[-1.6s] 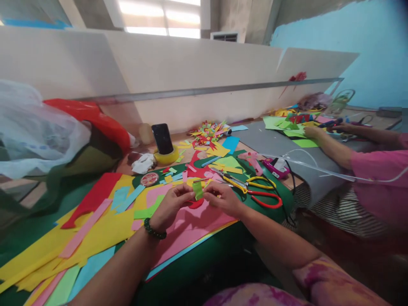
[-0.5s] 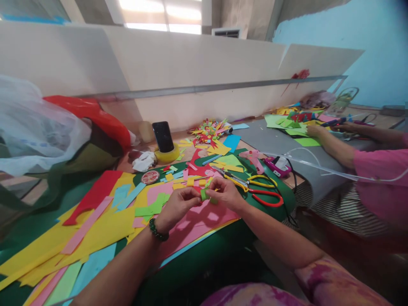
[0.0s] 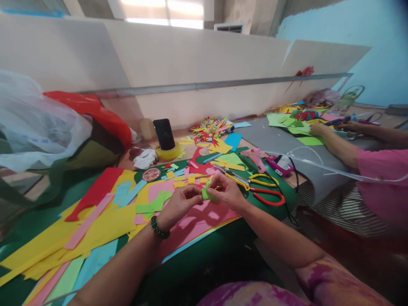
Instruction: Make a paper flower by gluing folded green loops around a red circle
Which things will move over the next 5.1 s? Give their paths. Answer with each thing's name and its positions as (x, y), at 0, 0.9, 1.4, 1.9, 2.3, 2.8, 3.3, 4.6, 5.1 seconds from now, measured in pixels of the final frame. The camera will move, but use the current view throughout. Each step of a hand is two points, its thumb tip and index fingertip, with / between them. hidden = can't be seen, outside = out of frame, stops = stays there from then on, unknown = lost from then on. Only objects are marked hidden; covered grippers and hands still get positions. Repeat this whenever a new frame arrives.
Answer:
pink hot glue gun: (255, 157) (255, 157) (255, 157) (255, 157) (255, 157) (255, 157) (255, 157) (228, 205) (219, 207)
green paper strip: (206, 193) (206, 196) (205, 199) (225, 181) (225, 194) (225, 194) (225, 194) hidden hidden
green paper strip: hidden hidden hidden hidden (162, 199) (164, 196) (159, 178) (195, 214) (196, 215)
left hand: (207, 198)/(204, 198) (208, 199)/(205, 203) (206, 196)/(203, 198) (182, 180)/(175, 186) (168, 195)/(156, 197) (166, 200)/(160, 196) (165, 185)/(159, 187) (195, 214)/(186, 216) (192, 214)/(187, 218)
right hand: (204, 191)/(213, 188) (205, 193)/(210, 188) (202, 197)/(208, 191) (224, 179)/(228, 173) (227, 186)/(226, 182) (237, 190)/(234, 191) (230, 197)/(226, 195) (224, 218)/(226, 211) (217, 216)/(235, 219)

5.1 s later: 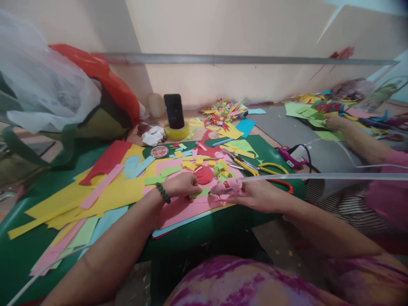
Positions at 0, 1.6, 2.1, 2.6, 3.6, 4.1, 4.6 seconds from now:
pink hot glue gun: (228, 187) (270, 140) (265, 142) stops
green paper strip: (202, 193) (193, 169) (195, 158) (203, 163) (213, 170) (213, 171) (217, 175)
left hand: (199, 192)/(193, 195) (195, 166)/(186, 171) (196, 161)/(189, 160) (206, 166)/(197, 167) (212, 174)/(211, 180) (213, 174)/(211, 182) (210, 175)/(211, 177)
right hand: (224, 196)/(241, 201) (260, 141)/(263, 150) (262, 148)/(267, 158) (244, 167)/(237, 161) (214, 170)/(219, 173) (212, 170)/(218, 172) (214, 170)/(217, 161)

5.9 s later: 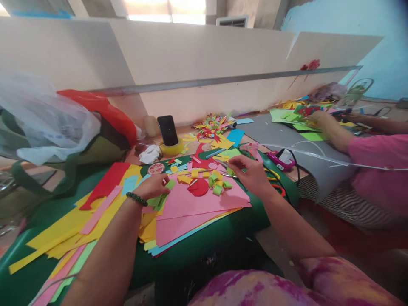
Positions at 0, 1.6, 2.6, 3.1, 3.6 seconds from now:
pink hot glue gun: (252, 150) (252, 150) hidden hidden (217, 195)
green paper strip: (169, 185) (170, 188) (197, 198) (194, 202) (193, 205)
left hand: (168, 191)/(168, 185) (172, 190)/(164, 189) (200, 196)/(187, 206) (191, 206)/(184, 209) (190, 208)/(184, 213)
right hand: (230, 164)/(227, 165) (241, 196)/(238, 192) unknown

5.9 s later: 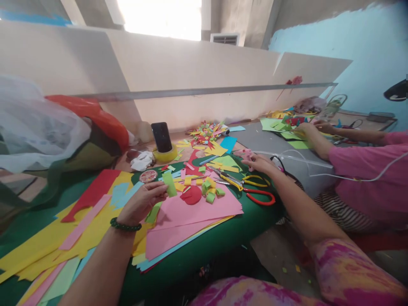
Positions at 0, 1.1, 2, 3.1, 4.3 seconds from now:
green paper strip: (170, 184) (190, 191) (194, 196) (194, 201) hidden
left hand: (172, 187)/(165, 188) (191, 193)/(190, 200) (193, 198)/(196, 204) (195, 200)/(192, 204) (157, 206)/(151, 207)
right hand: (243, 161)/(250, 166) (193, 195)/(196, 199) (195, 193)/(202, 195) (191, 203)/(193, 191) (217, 167)/(216, 164)

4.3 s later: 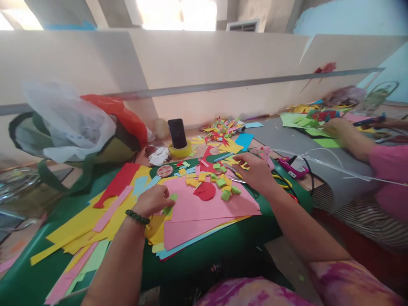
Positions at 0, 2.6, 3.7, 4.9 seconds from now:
pink hot glue gun: (264, 154) hidden (211, 196) (262, 153)
green paper strip: (171, 201) (189, 209) (188, 210) (186, 183)
left hand: (173, 200)/(167, 200) (192, 209)/(190, 209) (191, 209)/(190, 209) (189, 183)/(181, 182)

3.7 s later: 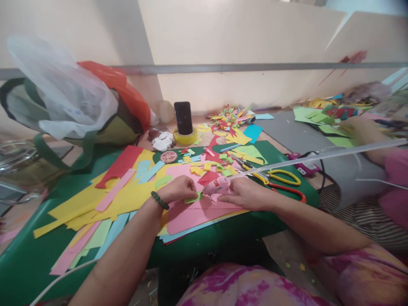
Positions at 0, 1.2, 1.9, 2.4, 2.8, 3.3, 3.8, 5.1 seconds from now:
pink hot glue gun: (219, 185) (278, 145) stops
green paper strip: (194, 198) (194, 170) (213, 178) (219, 179) (219, 180) (218, 181) (219, 184) (247, 182)
green paper strip: (163, 181) (163, 181) (163, 181) (163, 181) (163, 181) (163, 181) (163, 181) (181, 182)
left hand: (195, 197)/(194, 197) (197, 170)/(187, 168) (214, 180)/(207, 182) (216, 182)/(215, 187) (218, 183)/(216, 189) (219, 185)/(217, 189) (220, 183)/(214, 183) (180, 183)/(175, 184)
right hand: (217, 199)/(238, 202) (274, 156)/(282, 165) (216, 185)/(215, 188) (217, 177)/(222, 180) (216, 177)/(223, 180) (218, 179)/(224, 175) (216, 183)/(221, 176) (272, 165)/(269, 165)

